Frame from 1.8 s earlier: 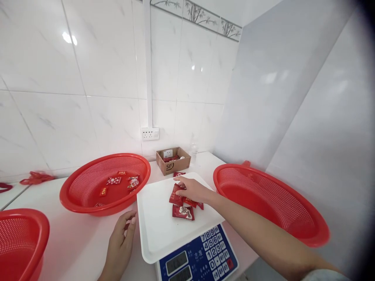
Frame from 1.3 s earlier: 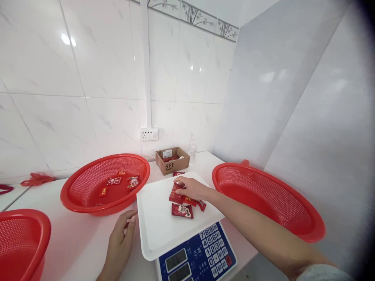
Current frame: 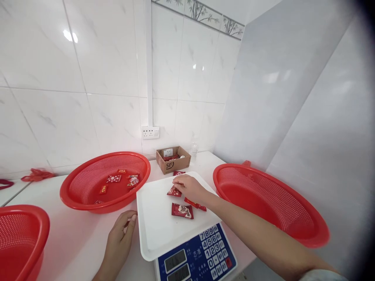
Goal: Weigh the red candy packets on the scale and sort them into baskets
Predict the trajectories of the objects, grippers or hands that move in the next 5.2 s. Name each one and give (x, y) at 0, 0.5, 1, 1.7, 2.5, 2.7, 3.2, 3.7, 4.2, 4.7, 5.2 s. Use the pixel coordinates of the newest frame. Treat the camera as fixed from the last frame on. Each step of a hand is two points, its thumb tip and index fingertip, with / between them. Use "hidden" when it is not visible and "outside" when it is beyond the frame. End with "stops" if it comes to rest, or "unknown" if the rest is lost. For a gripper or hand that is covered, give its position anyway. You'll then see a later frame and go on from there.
bunch of red candy packets: (182, 198) (180, 199) (180, 200) (185, 203) (185, 201) (185, 201) (175, 204) (173, 200) (179, 199) (179, 192) (184, 194)
dark red and white candy packet: (182, 211) (182, 211) (182, 211) (182, 211) (182, 211) (182, 211) (178, 209) (177, 206) (177, 203) (173, 194) (170, 192)
small red candy packet: hidden hidden hidden hidden hidden hidden hidden hidden (198, 213) (195, 211) (192, 209)
right hand: (176, 184)/(171, 186) (173, 192)/(169, 191) (172, 199)/(169, 186) (158, 192)/(157, 179) unknown

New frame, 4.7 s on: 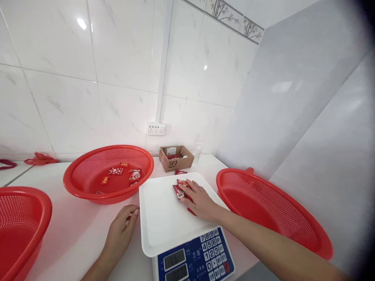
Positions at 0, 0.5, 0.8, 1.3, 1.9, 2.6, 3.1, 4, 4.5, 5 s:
bunch of red candy packets: (182, 190) (187, 193) (184, 192) (182, 190) (180, 191) (180, 189) (178, 191) (189, 197) (184, 193) (181, 196)
small red candy packet: (198, 211) (195, 209) (188, 218) (183, 208) (185, 209) (184, 209) (184, 206) (184, 200) (180, 196) (178, 195)
left hand: (139, 210)/(141, 210) (138, 210)/(141, 210) (139, 210)/(140, 213) (140, 211)/(142, 212) (140, 214)/(143, 213) (140, 215)/(144, 213) (142, 217)/(145, 214) (142, 221)/(148, 215) stops
right hand: (180, 197)/(180, 184) (198, 212)/(196, 192) (196, 226)/(186, 204) (191, 205)/(184, 202) (190, 203)/(180, 194) (183, 199)/(178, 191) (174, 212)/(169, 190) (196, 216)/(182, 187) (182, 201)/(182, 183) (176, 198)/(173, 185)

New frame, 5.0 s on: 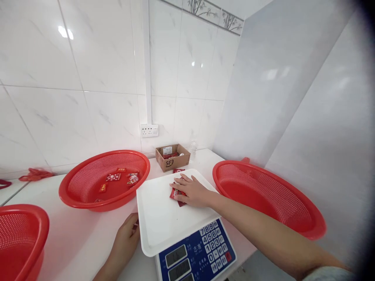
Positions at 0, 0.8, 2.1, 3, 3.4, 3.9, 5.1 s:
dark red and white candy packet: hidden (178, 195) (173, 199) (175, 200) (174, 201) (172, 203) (169, 197)
small red candy packet: (173, 194) (171, 185) (171, 185) (171, 185) (171, 185) (171, 185) (167, 187)
left hand: (142, 225)/(147, 217) (144, 227)/(150, 216) (141, 225)/(147, 217) (141, 226)/(148, 218) (141, 226)/(148, 220) (141, 226)/(148, 221) (139, 217)/(142, 212)
right hand: (172, 197)/(170, 185) (176, 195)/(178, 180) (169, 198)/(165, 187) (181, 193)/(174, 190) (179, 208)/(175, 190) (180, 206)/(174, 193) (172, 213)/(165, 186)

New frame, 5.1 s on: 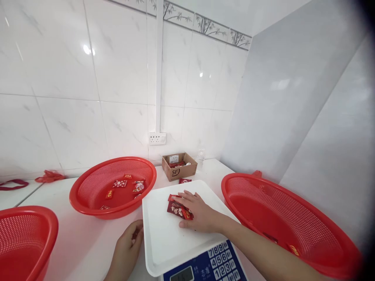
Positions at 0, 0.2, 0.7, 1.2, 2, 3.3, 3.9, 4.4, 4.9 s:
bunch of red candy packets: (180, 208) (186, 209) (191, 208) (195, 208) (195, 207) (193, 208) (194, 207) stops
dark red and white candy packet: (176, 209) (177, 208) (181, 206) (184, 206) (188, 206) (179, 202) (183, 201) (183, 198) (183, 189)
small red candy packet: (174, 198) (176, 197) (188, 223) stops
left hand: (145, 228)/(148, 223) (140, 224)/(140, 222) (172, 211)/(171, 205) (196, 219)/(195, 195) (194, 216)/(189, 196) (177, 211)/(184, 192) (177, 210)/(188, 190) (185, 203)/(183, 196) (183, 190)/(183, 189)
right hand: (179, 227)/(173, 197) (189, 228)/(183, 196) (202, 214)/(198, 203) (200, 215)/(194, 199) (199, 216)/(193, 201) unknown

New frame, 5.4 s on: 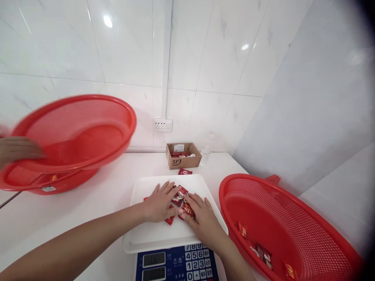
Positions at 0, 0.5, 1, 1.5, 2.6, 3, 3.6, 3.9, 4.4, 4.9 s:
bunch of red candy packets: (182, 203) (182, 204) (183, 205) (182, 206) (187, 197) (187, 197) (185, 211) (185, 210) (180, 204) (154, 167)
dark red and white candy packet: hidden hidden hidden hidden (164, 179) (154, 174) (140, 168) stops
small red candy packet: (169, 219) (170, 218) hidden hidden (158, 192) (153, 197) stops
left hand: (183, 211)/(181, 188) (179, 207)/(178, 190) (176, 217)/(180, 195) (185, 225)/(183, 189) (168, 166)/(165, 170) (146, 156)/(143, 155) (191, 225)/(193, 198) (189, 224)/(187, 204) (185, 215)/(177, 205) (162, 169)/(154, 170)
right hand: (182, 212)/(183, 195) (183, 213)/(185, 193) (190, 213)/(185, 191) (186, 216)/(184, 191) (191, 211)/(189, 195) (190, 212)/(188, 196) (186, 219)/(181, 204) (189, 216)/(185, 200) stops

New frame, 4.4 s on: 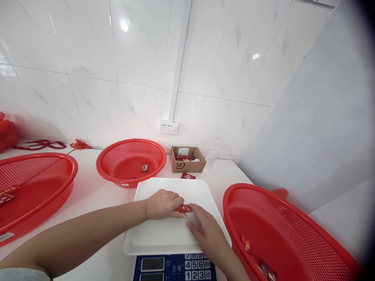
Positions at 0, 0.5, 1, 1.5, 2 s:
bunch of red candy packets: (183, 208) (161, 168) (140, 147) (137, 173) (137, 173)
left hand: (188, 220)/(179, 209) (167, 171)/(159, 171) (147, 145)/(142, 149) (164, 209)/(171, 204) (143, 170)/(145, 161)

